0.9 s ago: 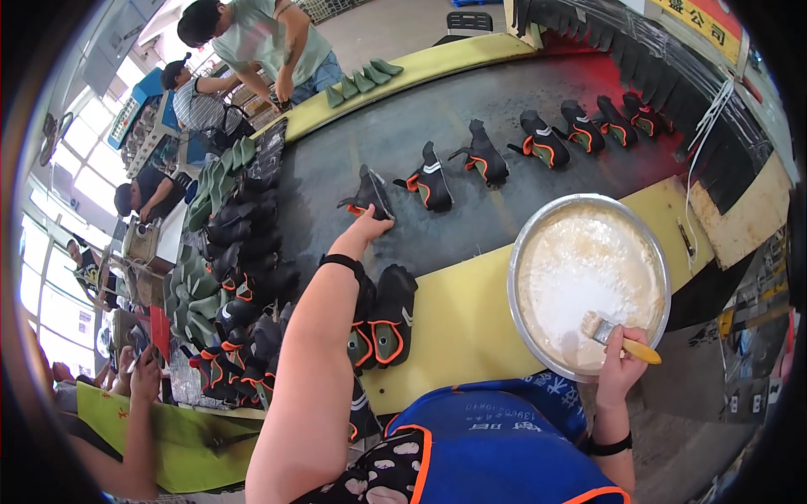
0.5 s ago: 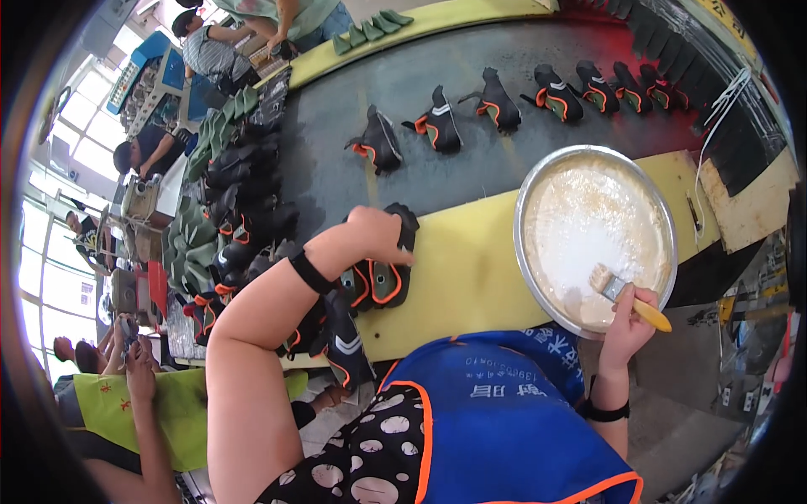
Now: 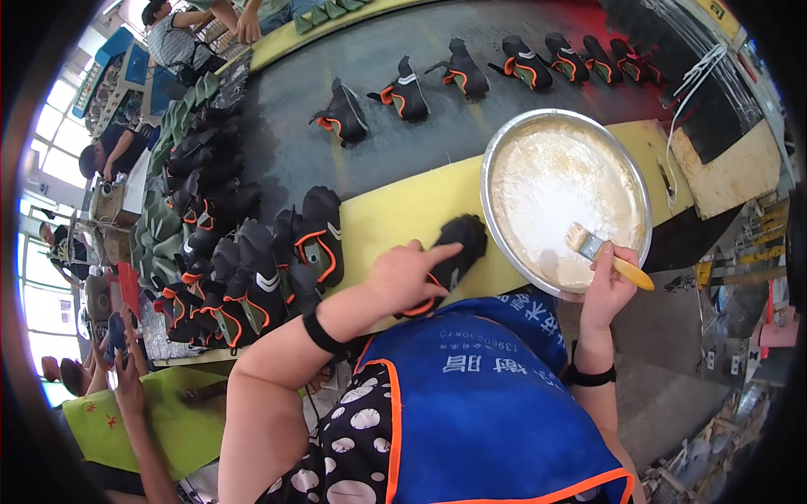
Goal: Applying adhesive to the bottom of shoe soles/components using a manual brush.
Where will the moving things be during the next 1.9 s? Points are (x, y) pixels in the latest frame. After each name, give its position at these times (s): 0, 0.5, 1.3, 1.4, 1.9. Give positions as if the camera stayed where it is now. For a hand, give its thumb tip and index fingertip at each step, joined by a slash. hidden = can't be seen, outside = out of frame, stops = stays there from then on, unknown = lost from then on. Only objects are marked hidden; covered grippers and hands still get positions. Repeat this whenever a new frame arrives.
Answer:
black shoe with orange trim: (446, 261) (393, 244) (393, 239) (388, 238) (467, 266)
yellow-handled glue brush: (607, 256) (613, 250) (604, 223) (586, 218) (616, 229)
left hand: (438, 296)/(451, 248) (395, 278)/(378, 232) (406, 264)/(380, 218) (384, 264)/(382, 230) (451, 280)/(470, 239)
right hand: (607, 246)/(606, 250) (613, 242)/(612, 243) (595, 220)/(602, 221) (575, 215)/(584, 215) (594, 226)/(602, 222)

